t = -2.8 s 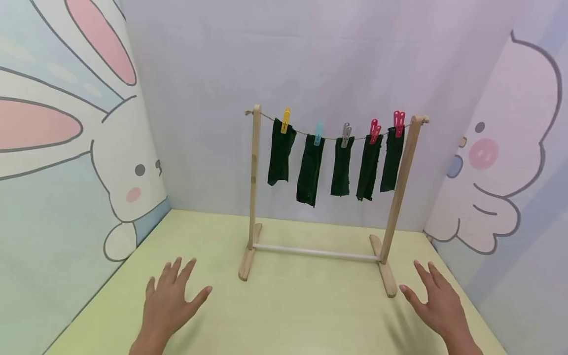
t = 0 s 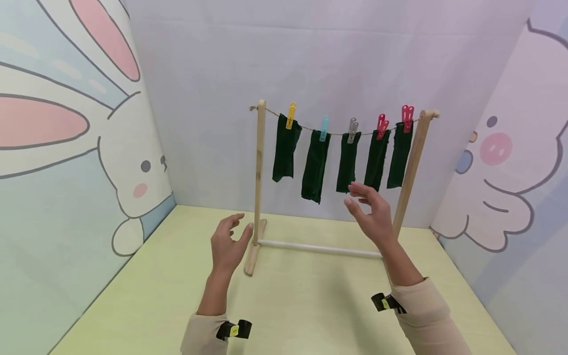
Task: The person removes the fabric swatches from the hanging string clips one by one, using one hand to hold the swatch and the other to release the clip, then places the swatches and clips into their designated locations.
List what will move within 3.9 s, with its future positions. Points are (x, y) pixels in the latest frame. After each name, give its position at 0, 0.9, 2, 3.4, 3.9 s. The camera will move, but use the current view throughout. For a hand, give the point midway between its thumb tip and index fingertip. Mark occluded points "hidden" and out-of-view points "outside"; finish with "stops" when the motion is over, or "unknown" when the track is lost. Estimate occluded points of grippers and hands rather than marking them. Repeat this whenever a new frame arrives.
left hand: (245, 222) (256, 204) (269, 181) (278, 157) (278, 169)
right hand: (352, 194) (336, 171) (323, 145) (302, 103) (294, 101)

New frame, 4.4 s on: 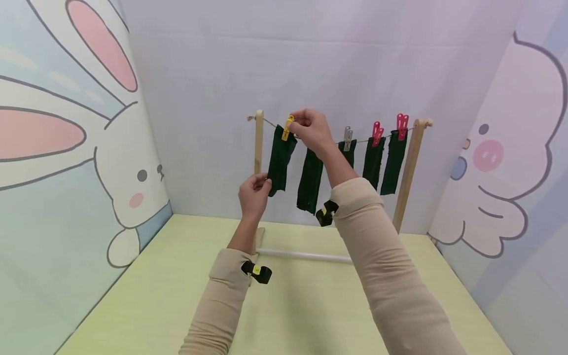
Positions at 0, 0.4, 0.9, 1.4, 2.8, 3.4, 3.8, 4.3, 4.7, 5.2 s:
dark green fabric swatch: (280, 161) (279, 161) (282, 160) (284, 161) (270, 225) (257, 232) (247, 236) (235, 243) (229, 247) (222, 248)
yellow clothespin: (288, 128) (287, 129) (288, 127) (296, 113) (338, 189) (351, 212) (359, 222) (370, 241) (379, 253) (396, 265)
left hand: (269, 177) (269, 178) (274, 182) (278, 186) (263, 224) (247, 234) (236, 238) (221, 244) (214, 249) (204, 251)
right hand: (289, 118) (289, 119) (291, 118) (302, 103) (350, 185) (363, 214) (372, 227) (384, 248) (391, 261) (408, 274)

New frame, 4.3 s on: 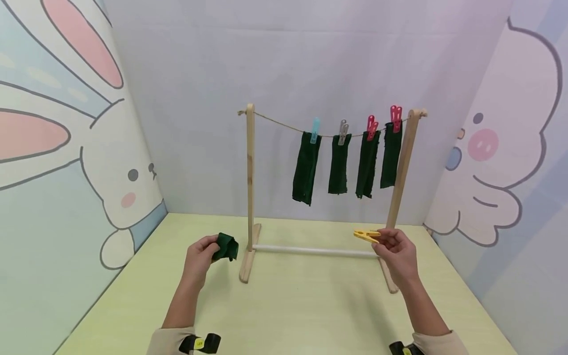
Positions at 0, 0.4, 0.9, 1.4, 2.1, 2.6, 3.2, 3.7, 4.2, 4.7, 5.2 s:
dark green fabric swatch: (226, 247) (220, 251) (213, 251) (204, 258) (191, 272) (188, 278) (184, 281) (173, 290) stops
yellow clothespin: (367, 236) (375, 247) (392, 257) (406, 267) (416, 278) (418, 284) (419, 288) (414, 286) stops
left hand: (216, 243) (209, 249) (199, 251) (190, 260) (171, 292) (165, 306) (162, 305) (156, 292) (171, 274) (189, 265) (209, 260)
right hand: (380, 242) (387, 255) (404, 267) (417, 272) (427, 288) (430, 293) (434, 295) (439, 286) (431, 274) (419, 257) (402, 241)

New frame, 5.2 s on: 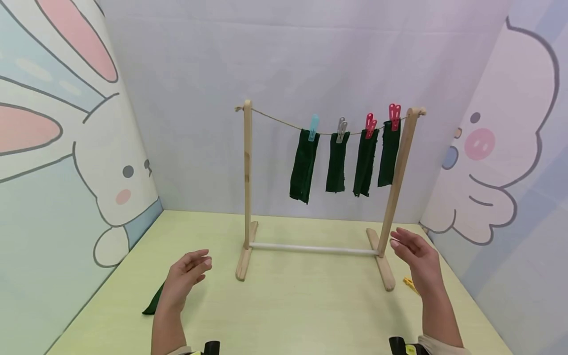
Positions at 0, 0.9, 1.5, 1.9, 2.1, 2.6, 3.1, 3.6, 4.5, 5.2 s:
left hand: (205, 259) (235, 241) (247, 229) (255, 222) (261, 219) (272, 211) (286, 203) (290, 193) (298, 191) (301, 196)
right hand: (399, 239) (375, 209) (358, 191) (351, 179) (348, 174) (339, 157) (332, 137) (321, 126) stops

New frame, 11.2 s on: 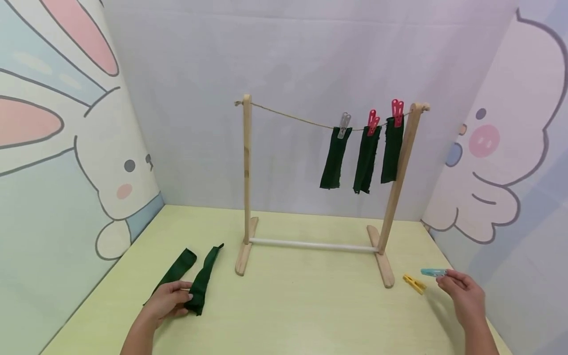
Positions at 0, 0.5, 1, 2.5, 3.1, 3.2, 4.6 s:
dark green fabric swatch: (202, 280) (195, 286) (189, 286) (192, 299) stops
light blue clothespin: (433, 272) (436, 280) (433, 283) (432, 286) (432, 286) (432, 286) hidden
left hand: (188, 296) (178, 305) (172, 306) (217, 273) (229, 255) (234, 253) (272, 228)
right hand: (447, 278) (449, 287) (446, 289) (447, 274) (432, 249) (428, 243) (394, 198)

